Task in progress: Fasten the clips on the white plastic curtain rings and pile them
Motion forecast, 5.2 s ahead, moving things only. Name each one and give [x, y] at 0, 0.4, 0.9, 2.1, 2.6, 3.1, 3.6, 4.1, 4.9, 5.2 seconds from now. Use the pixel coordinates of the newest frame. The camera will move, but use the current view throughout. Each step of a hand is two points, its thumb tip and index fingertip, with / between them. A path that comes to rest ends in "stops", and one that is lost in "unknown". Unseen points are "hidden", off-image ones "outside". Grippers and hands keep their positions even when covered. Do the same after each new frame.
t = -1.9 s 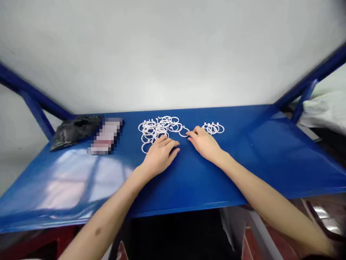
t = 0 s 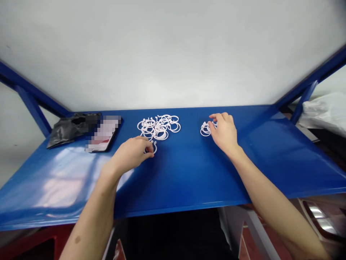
white plastic curtain ring: [151, 148] [174, 143] [177, 144] hidden hidden hidden hidden hidden hidden hidden
white plastic curtain ring: hidden hidden hidden hidden [179, 139] [175, 145] [176, 149] [192, 134] hidden hidden
white plastic curtain ring: hidden hidden hidden hidden hidden hidden hidden hidden [173, 126] [180, 140]
left hand: [154, 152]/[151, 156] [177, 149]/[174, 152] [175, 140]/[176, 139] [172, 140]/[174, 141] [174, 141]/[175, 140] [172, 138]/[174, 140] [173, 141]/[175, 143] [176, 143]/[179, 137] [176, 142]/[177, 143] [174, 140]/[175, 141]
right hand: [211, 120]/[210, 118] [177, 148]/[177, 145] [183, 145]/[178, 141] [188, 134]/[179, 128] [178, 147]/[178, 147] [179, 146]/[180, 143] [180, 148]/[179, 150] [194, 129]/[191, 129] [178, 137]/[175, 128] [183, 143]/[183, 143]

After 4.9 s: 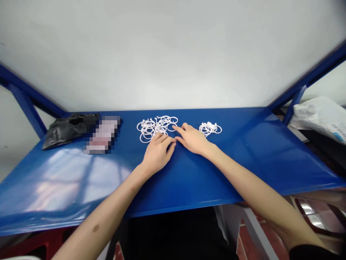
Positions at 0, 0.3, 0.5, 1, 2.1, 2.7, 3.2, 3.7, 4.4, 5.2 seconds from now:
white plastic curtain ring: [172, 127] [179, 141] [177, 145] [177, 149] [204, 130] hidden hidden hidden hidden hidden
white plastic curtain ring: hidden [174, 126] [174, 126] [174, 126] [174, 126] [175, 130] [178, 143] [176, 149] [202, 131] hidden
left hand: [175, 143]/[176, 144] [173, 141]/[174, 142] [173, 140]/[173, 138] [174, 144]/[178, 144] [166, 135]/[166, 144] [165, 133]/[166, 131] [173, 141]/[177, 142] [171, 146]/[178, 148] [169, 141]/[172, 141] [174, 141]/[168, 150]
right hand: [177, 138]/[173, 128] [181, 143]/[182, 143] [181, 149]/[182, 149] [182, 150]/[179, 149] [201, 127]/[199, 126] [177, 134]/[176, 134] [183, 143]/[180, 138] [181, 150]/[175, 149] [200, 126]/[196, 123] [174, 124]/[172, 121]

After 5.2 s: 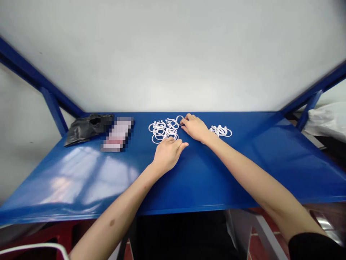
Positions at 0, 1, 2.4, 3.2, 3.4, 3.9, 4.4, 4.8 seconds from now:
white plastic curtain ring: [181, 121] [191, 145] [214, 129] hidden hidden hidden hidden hidden
white plastic curtain ring: hidden [184, 132] [181, 141] [188, 142] [186, 147] [186, 147] [210, 129] hidden
white plastic curtain ring: hidden hidden hidden hidden hidden hidden [170, 146] [177, 146]
left hand: [185, 143]/[178, 152] [184, 142]/[184, 142] [180, 145]/[184, 145] [182, 140]/[181, 137] [182, 141]/[182, 144] [182, 142]/[184, 142] [166, 139]/[169, 135] [174, 139]/[176, 137]
right hand: [183, 127]/[182, 124] [194, 143]/[193, 145] [212, 125]/[208, 123] [194, 142]/[191, 137] [191, 147]/[186, 144] [192, 147]/[186, 144] [209, 127]/[207, 126] [195, 139]/[193, 135]

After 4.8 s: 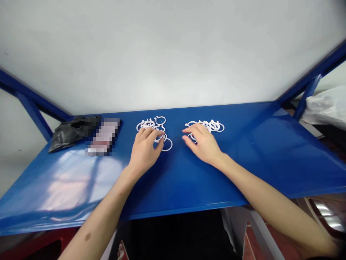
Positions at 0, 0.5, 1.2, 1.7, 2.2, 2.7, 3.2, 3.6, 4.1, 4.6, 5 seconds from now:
white plastic curtain ring: [167, 144] [174, 146] [175, 148] [199, 128] hidden hidden hidden hidden hidden hidden hidden
white plastic curtain ring: hidden hidden hidden hidden [173, 135] [175, 144] [176, 151] [189, 136] [197, 130] hidden hidden
left hand: [163, 137]/[164, 135] [172, 140]/[173, 142] [173, 143]/[177, 139] [158, 134]/[161, 131] [171, 142]/[175, 142] [171, 140]/[172, 138] [171, 146]/[174, 148] [165, 138]/[167, 134] [160, 140]/[160, 141] [177, 151]/[177, 150] [170, 140]/[169, 138]
right hand: [184, 136]/[183, 132] [181, 145]/[176, 138] [179, 148]/[173, 146] [197, 124]/[195, 123] [179, 140]/[178, 133] [181, 145]/[177, 139] [180, 151]/[176, 151] [190, 131]/[188, 132] [194, 128]/[190, 125] [180, 145]/[178, 141] [181, 145]/[177, 140]

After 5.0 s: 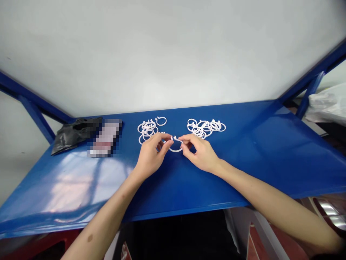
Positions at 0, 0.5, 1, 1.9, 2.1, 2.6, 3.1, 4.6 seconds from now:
white plastic curtain ring: [176, 144] [176, 151] [189, 136] [206, 122] [206, 120] [206, 120] [206, 120] hidden
white plastic curtain ring: hidden hidden hidden [168, 143] [169, 138] [182, 140] [184, 138] [193, 129]
white plastic curtain ring: hidden hidden hidden [164, 142] [164, 139] [175, 144] [162, 139] [161, 142]
left hand: [172, 141]/[171, 139] [173, 147]/[175, 149] [171, 143]/[171, 138] [165, 146]/[162, 146] [169, 146]/[164, 147] [179, 151]/[175, 151] [164, 140]/[163, 139] [168, 140]/[170, 134]
right hand: [183, 146]/[179, 141] [181, 151]/[177, 153] [191, 131]/[188, 132] [201, 121]/[199, 121] [183, 141]/[179, 138] [183, 143]/[180, 139] [183, 140]/[181, 136] [192, 127]/[187, 127]

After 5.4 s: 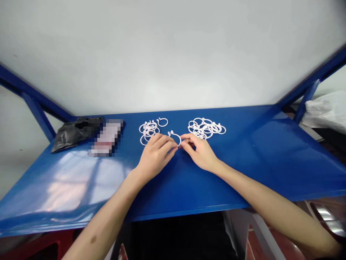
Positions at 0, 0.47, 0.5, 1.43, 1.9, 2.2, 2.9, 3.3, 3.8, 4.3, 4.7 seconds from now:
white plastic curtain ring: [175, 140] [178, 143] [178, 143] [200, 128] hidden hidden hidden hidden hidden hidden hidden
white plastic curtain ring: hidden hidden hidden hidden [153, 136] [177, 142] [176, 150] [185, 136] [201, 133] hidden hidden
white plastic curtain ring: hidden hidden hidden hidden hidden hidden [162, 143] [162, 143] [163, 143] [177, 146] [177, 151]
left hand: [175, 146]/[177, 148] [174, 144]/[174, 139] [173, 143]/[173, 139] [158, 136]/[155, 133] [159, 138]/[158, 139] [178, 148]/[179, 150] [171, 146]/[175, 150] [173, 143]/[173, 139] [164, 145]/[167, 140] [174, 143]/[176, 140] [175, 146]/[177, 148]
right hand: [182, 143]/[179, 138] [183, 143]/[180, 139] [183, 144]/[179, 139] [199, 126]/[195, 126] [191, 135]/[188, 135] [179, 147]/[179, 145] [182, 151]/[174, 148] [188, 137]/[183, 137] [198, 131]/[193, 129] [183, 146]/[179, 143] [181, 150]/[178, 151]

